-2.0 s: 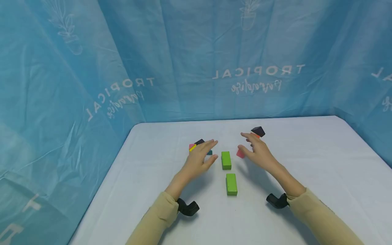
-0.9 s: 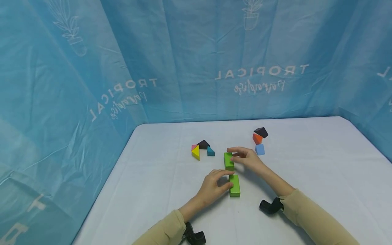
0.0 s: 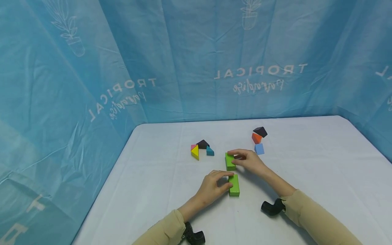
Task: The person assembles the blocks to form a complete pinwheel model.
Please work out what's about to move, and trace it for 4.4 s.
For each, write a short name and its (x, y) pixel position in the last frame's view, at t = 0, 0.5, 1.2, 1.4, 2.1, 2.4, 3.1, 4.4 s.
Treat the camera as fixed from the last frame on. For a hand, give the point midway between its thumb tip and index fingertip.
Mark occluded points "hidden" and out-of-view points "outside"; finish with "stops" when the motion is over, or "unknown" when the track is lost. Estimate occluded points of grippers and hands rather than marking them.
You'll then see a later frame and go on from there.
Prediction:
right hand: (225, 156) (226, 158) (226, 160) (226, 160) (227, 162) (227, 162) (227, 163) (234, 153)

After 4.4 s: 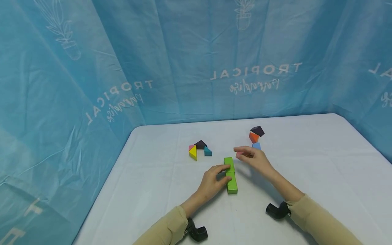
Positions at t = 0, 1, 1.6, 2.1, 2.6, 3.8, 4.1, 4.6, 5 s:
right hand: (231, 153) (250, 141) (250, 141) (250, 142) (251, 141) (251, 143) (252, 144) (254, 145) (254, 142)

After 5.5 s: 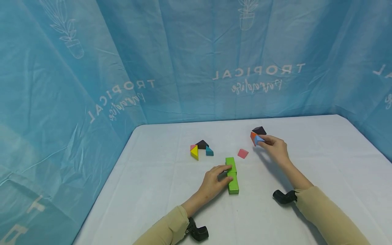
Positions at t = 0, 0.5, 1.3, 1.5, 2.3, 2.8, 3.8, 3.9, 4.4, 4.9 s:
light blue triangular block: (258, 140) (247, 140) (230, 144) (228, 146) (228, 152) (228, 152) stops
right hand: (253, 138) (244, 139) (227, 143) (224, 144) (224, 150) (223, 146) (223, 152) stops

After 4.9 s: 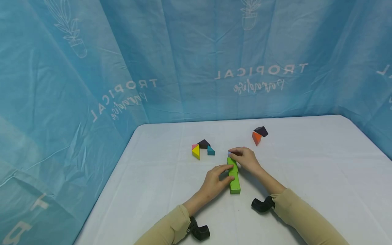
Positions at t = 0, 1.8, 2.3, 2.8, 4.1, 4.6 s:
dark brown triangular block: (262, 131) (259, 131) (259, 130) (261, 130) (263, 126) (249, 132)
right hand: (224, 153) (258, 127) (256, 127) (257, 129) (261, 124) (250, 129)

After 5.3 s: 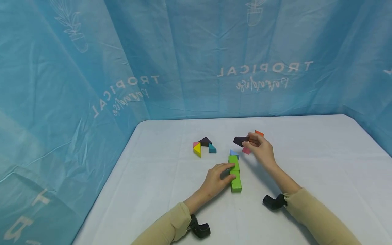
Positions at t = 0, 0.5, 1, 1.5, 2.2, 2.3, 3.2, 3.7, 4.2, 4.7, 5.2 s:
dark brown triangular block: (241, 141) (240, 146) (240, 148) (240, 150) (239, 152) stops
right hand: (241, 138) (239, 144) (238, 147) (239, 148) (238, 147) (237, 148) (235, 149) (239, 143) (247, 139) stops

